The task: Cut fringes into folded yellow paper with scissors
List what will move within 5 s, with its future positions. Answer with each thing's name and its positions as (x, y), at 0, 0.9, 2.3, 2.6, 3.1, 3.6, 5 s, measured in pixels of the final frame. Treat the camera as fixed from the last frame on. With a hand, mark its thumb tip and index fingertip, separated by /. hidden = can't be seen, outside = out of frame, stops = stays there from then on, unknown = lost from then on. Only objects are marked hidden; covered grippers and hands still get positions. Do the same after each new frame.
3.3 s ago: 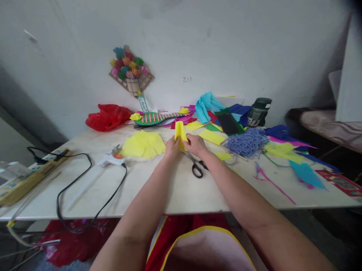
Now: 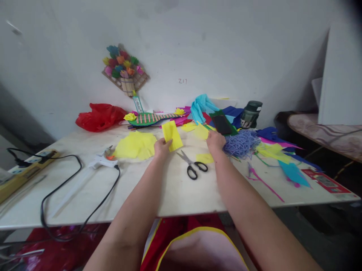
folded yellow paper: (172, 135) (164, 133) (168, 136) (170, 135) (171, 137) (175, 140) (178, 136)
second folded yellow paper: (203, 132) (179, 132) (183, 133) (182, 134) (181, 139) (179, 140) (179, 136)
left hand: (173, 140)/(172, 139) (172, 142)/(171, 140) (170, 140)/(170, 139) (177, 143)/(177, 140) (179, 145)/(179, 142) (179, 146)/(179, 142) (177, 138)/(176, 141)
right hand: (211, 134)/(209, 133) (192, 133)/(189, 131) (186, 135)/(184, 134) (184, 135)/(183, 134) (182, 140)/(179, 138) (181, 141)/(181, 139) (182, 137)/(184, 131)

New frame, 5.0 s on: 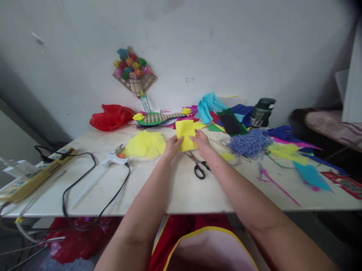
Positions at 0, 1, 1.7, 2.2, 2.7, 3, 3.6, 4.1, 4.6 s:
thin yellow paper square: hidden hidden hidden hidden hidden hidden (148, 144) (149, 143) (161, 136)
left hand: (184, 137)/(184, 140) (180, 139)/(178, 145) (183, 141)/(181, 142) (184, 140)/(183, 142) (185, 138)/(184, 140) (186, 138)/(185, 141) (168, 135)/(167, 139) (148, 147)/(143, 144) (161, 132)/(159, 132)
right hand: (189, 136)/(191, 130) (190, 142)/(190, 142) (188, 142)/(188, 141) (187, 142)/(189, 139) (191, 140)/(192, 140) (190, 140)/(189, 138) (190, 138)/(190, 138) (192, 138)/(191, 136) (193, 137)/(192, 136)

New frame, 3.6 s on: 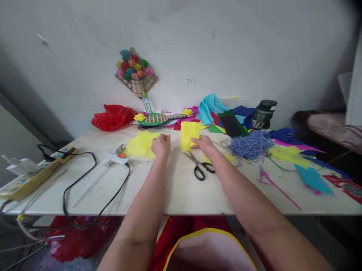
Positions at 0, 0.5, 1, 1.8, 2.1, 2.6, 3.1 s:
thin yellow paper square: (148, 145) (150, 143) (162, 136) (185, 140) (184, 140) (182, 140) (180, 139)
left hand: (169, 136)/(168, 139) (149, 147)/(143, 144) (162, 133)/(160, 133) (180, 136)/(178, 138) (180, 136)/(177, 138) (178, 135)/(175, 139) (176, 135)/(172, 139)

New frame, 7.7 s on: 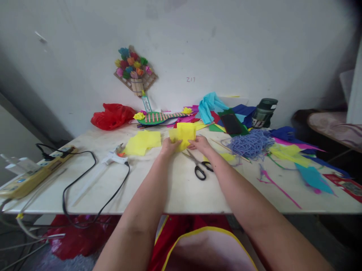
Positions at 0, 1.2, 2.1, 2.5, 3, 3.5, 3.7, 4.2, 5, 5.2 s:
folded yellow paper: (186, 132) (186, 133) (187, 137) (189, 139) (191, 139) (191, 139) (191, 139) (190, 137) (196, 131) (197, 128)
thin yellow paper square: (178, 140) (177, 140) (178, 140) (180, 142) (182, 142) (183, 141) (183, 141) (182, 140) (183, 139) (186, 145)
left hand: (183, 141)/(180, 138) (182, 141)/(182, 136) (182, 143)/(182, 137) (183, 144)/(182, 139) (184, 145)/(182, 141) (185, 144)/(183, 138) (184, 143)/(183, 137) (183, 143)/(182, 137) (177, 134)/(174, 137) (181, 139)/(177, 139)
right hand: (188, 141)/(189, 141) (188, 140)/(189, 142) (195, 134)/(193, 139) (196, 132)/(193, 139) (198, 131)/(194, 137) (199, 131)/(194, 135) (197, 132)/(194, 136) (194, 135)/(193, 136) (199, 131)/(198, 133) (199, 131)/(199, 133)

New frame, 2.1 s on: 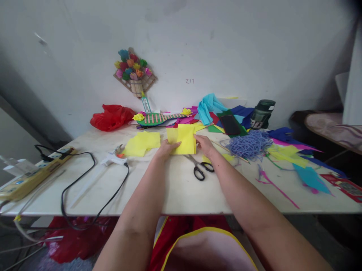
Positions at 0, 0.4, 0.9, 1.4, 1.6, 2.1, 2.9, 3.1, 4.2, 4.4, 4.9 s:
folded yellow paper: (187, 138) (188, 140) (190, 140) (190, 140) (190, 140) (190, 138) (195, 132) (196, 129) (188, 131) (187, 132) (182, 130)
thin yellow paper square: (177, 141) (179, 143) (181, 143) (182, 142) (182, 142) (182, 141) (182, 140) (185, 146) (180, 141) stops
left hand: (182, 144)/(181, 138) (182, 145)/(182, 140) (183, 146)/(182, 142) (184, 145)/(182, 139) (184, 144)/(182, 138) (182, 144)/(181, 138) (176, 135)/(173, 138) (181, 140)/(176, 140) (178, 136)/(177, 134) (178, 136)/(176, 134) (177, 133)/(173, 132)
right hand: (194, 135)/(193, 140) (195, 133)/(192, 139) (197, 132)/(193, 138) (198, 132)/(193, 136) (196, 133)/(193, 137) (193, 136)/(192, 137) (198, 132)/(197, 134) (198, 132)/(198, 134) (192, 137)/(189, 137) (191, 136)/(188, 136) (185, 133)/(185, 134)

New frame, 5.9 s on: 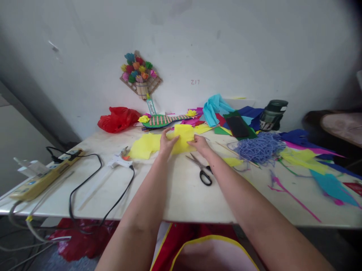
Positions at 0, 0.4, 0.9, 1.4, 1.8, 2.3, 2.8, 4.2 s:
folded yellow paper: (184, 134) (184, 135) (181, 135) (181, 135) (182, 136) (184, 136) (184, 136) (170, 139)
thin yellow paper square: (180, 144) (180, 145) (180, 147) (180, 148) (180, 149) (180, 149) (180, 149) (188, 141)
left hand: (180, 137)/(172, 130) (180, 138)/(176, 137) (179, 139)/(175, 136) (179, 139)/(178, 136) (179, 138)/(179, 136) (178, 135)/(179, 136) (177, 135)/(178, 136) (166, 132)/(164, 133)
right hand: (187, 143)/(188, 140) (189, 145)/(187, 140) (190, 147)/(187, 142) (190, 146)/(188, 141) (188, 146)/(188, 141) (188, 147)/(187, 140) (188, 148)/(186, 142) (197, 133)/(197, 134)

